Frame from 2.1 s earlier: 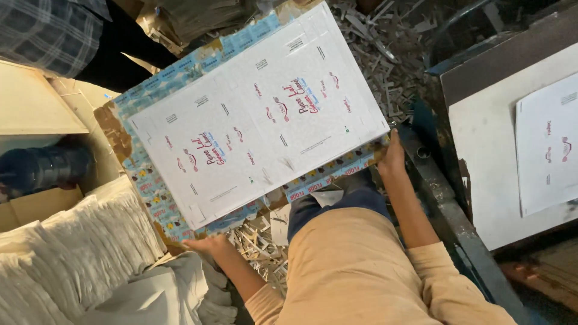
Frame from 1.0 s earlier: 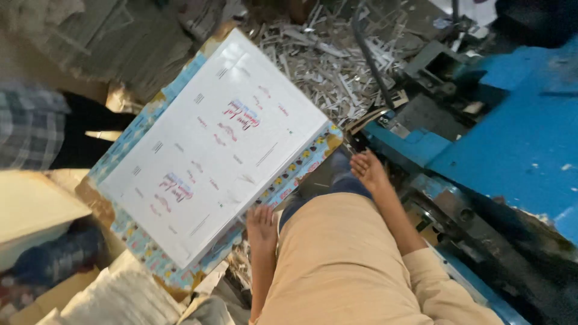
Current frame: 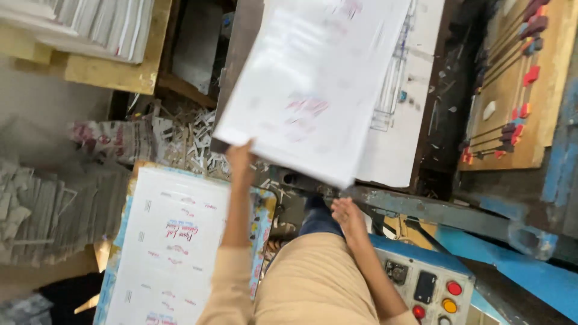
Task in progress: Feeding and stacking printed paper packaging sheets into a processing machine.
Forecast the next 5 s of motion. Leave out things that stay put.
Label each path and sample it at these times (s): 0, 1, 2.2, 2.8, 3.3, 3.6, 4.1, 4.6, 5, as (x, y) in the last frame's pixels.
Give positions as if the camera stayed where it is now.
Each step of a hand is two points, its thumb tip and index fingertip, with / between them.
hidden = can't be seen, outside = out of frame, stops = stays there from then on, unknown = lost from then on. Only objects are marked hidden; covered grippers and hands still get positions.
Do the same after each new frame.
white printed packaging sheet: (314, 72) (169, 279) (164, 275) stops
left hand: (252, 141)/(251, 142) outside (212, 308)/(210, 309) (210, 303)/(209, 308) (243, 301)/(238, 300) (254, 248)/(247, 230) (282, 248)/(278, 238) (250, 282)/(240, 282) (238, 287)/(233, 290)
right hand: (348, 201)/(340, 199) (245, 192)/(246, 187) (224, 223)/(212, 208) (226, 293)/(212, 297) (226, 271)/(217, 263) (276, 234)/(274, 220) (268, 229)/(268, 214) (235, 257)/(256, 258) (232, 262)/(253, 264)

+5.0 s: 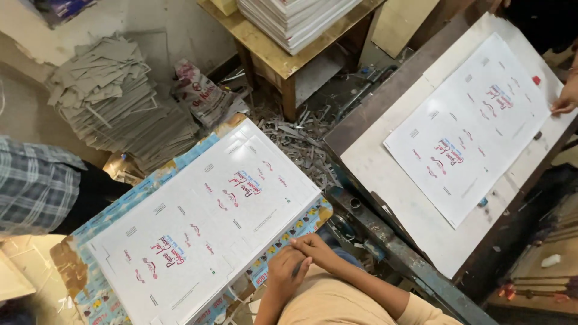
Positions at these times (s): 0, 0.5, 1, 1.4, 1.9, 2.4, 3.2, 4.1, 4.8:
white printed packaging sheet: (471, 128) (471, 128) (471, 128) hidden hidden hidden (329, 152) (201, 222) (213, 212)
left hand: (309, 259)/(304, 258) (315, 261)/(309, 251) (307, 248)/(309, 248) (302, 252)/(307, 258) (320, 237)/(317, 228) (408, 313)/(442, 312) (232, 164)/(231, 164) (86, 262)/(80, 262) (220, 270)/(222, 267)
right hand: (292, 240)/(305, 254) (301, 235)/(308, 251) (307, 232)/(315, 249) (312, 248)/(314, 258) (308, 252)/(305, 255) (321, 259)/(320, 251) (384, 243)/(373, 240) (312, 199)/(312, 197) (276, 228)/(279, 225)

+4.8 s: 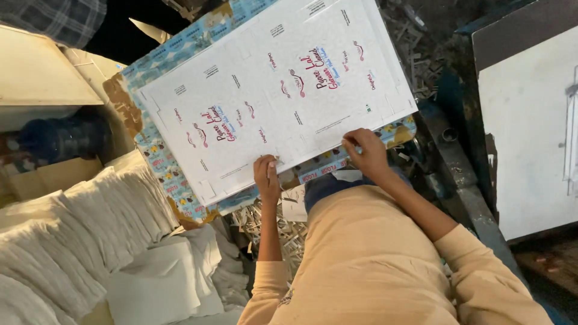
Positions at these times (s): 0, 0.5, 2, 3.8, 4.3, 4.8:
white printed packaging sheet: (275, 97) (271, 104) (261, 97) stops
left hand: (272, 162)/(273, 159) (281, 163)/(277, 166) (198, 194)/(186, 186) unknown
right hand: (346, 139)/(350, 137) (327, 148)/(332, 140) (378, 99)/(395, 75) (397, 111)/(397, 107) (399, 100)/(399, 98) (397, 110)/(398, 105)

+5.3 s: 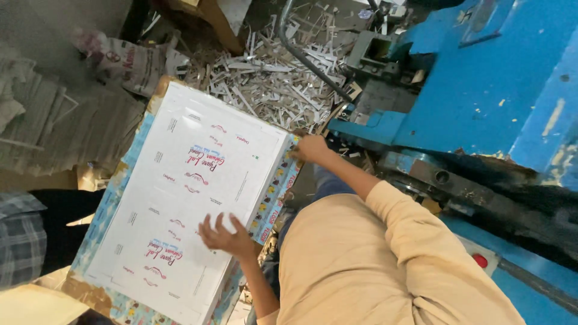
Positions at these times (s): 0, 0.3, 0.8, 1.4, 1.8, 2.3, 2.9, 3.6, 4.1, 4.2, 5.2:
white printed packaging sheet: hidden hidden (431, 3) (192, 189) (176, 212) (187, 199) stops
white printed packaging sheet: hidden hidden hidden hidden (244, 115) (244, 115) (244, 115) hidden hidden hidden outside
left hand: (228, 215)/(220, 217) (324, 195)/(319, 191) (365, 61)/(357, 56) (87, 271)/(80, 271) (81, 290)/(69, 294) (117, 278)/(103, 283) (182, 241)/(161, 242) (227, 243)/(224, 244) (215, 231)/(206, 226) (246, 205)/(244, 199) (358, 45)/(363, 49)
right hand: (292, 154)/(305, 149) (322, 188)/(329, 183) (337, 181)/(339, 175) (312, 127)/(308, 122) (274, 123)/(276, 120) (271, 129)/(274, 124) (270, 131)/(271, 123) (261, 149)/(257, 135) (263, 152)/(260, 135) (277, 152)/(277, 137) (392, 148)/(382, 150)

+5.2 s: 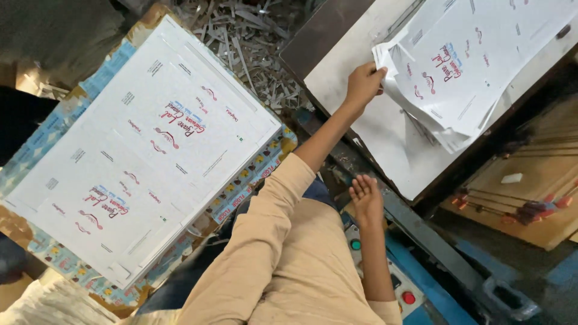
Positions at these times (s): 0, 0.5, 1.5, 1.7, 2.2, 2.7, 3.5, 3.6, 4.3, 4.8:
white printed packaging sheet: (470, 54) (481, 45) (102, 189) (98, 185) (106, 189) (98, 190) (122, 193) stops
white printed packaging sheet: hidden hidden (476, 71) (476, 71) (476, 71) (476, 71) (476, 71) (495, 35) (491, 26) (464, 33)
left hand: (386, 72)/(388, 77) (403, 58)/(394, 62) (17, 235)/(1, 234) (12, 219)/(2, 215) (36, 210)/(15, 209) (49, 216)/(13, 226) (408, 134)/(404, 107) (407, 90)/(394, 78) (403, 76)/(405, 81) (395, 63)/(384, 62)
right hand: (374, 181)/(364, 178) (370, 179)/(361, 177) (281, 140)/(285, 135) (277, 133)/(281, 127) (277, 134)/(280, 130) (267, 141)/(273, 118) (323, 182)/(326, 172) (333, 191)/(336, 180) (392, 187)/(381, 179) (383, 181)/(372, 176)

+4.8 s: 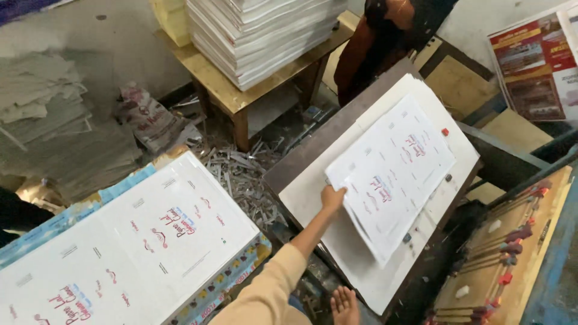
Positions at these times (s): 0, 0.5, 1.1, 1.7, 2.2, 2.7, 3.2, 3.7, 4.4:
white printed packaging sheet: (393, 176) (175, 248) (137, 268) (136, 271) (131, 267) (134, 267) (130, 263) (134, 263) (132, 256)
left hand: (345, 188)/(338, 188) (44, 255)/(35, 255) outside outside outside outside outside outside (153, 323)/(138, 307)
right hand: (355, 291)/(345, 288) (308, 246)/(304, 241) (257, 229)/(261, 222) (252, 237)/(258, 223) (251, 239)/(258, 224) (266, 225)/(245, 226) (258, 219)/(242, 220) (276, 225)/(265, 234) (271, 242)/(270, 243)

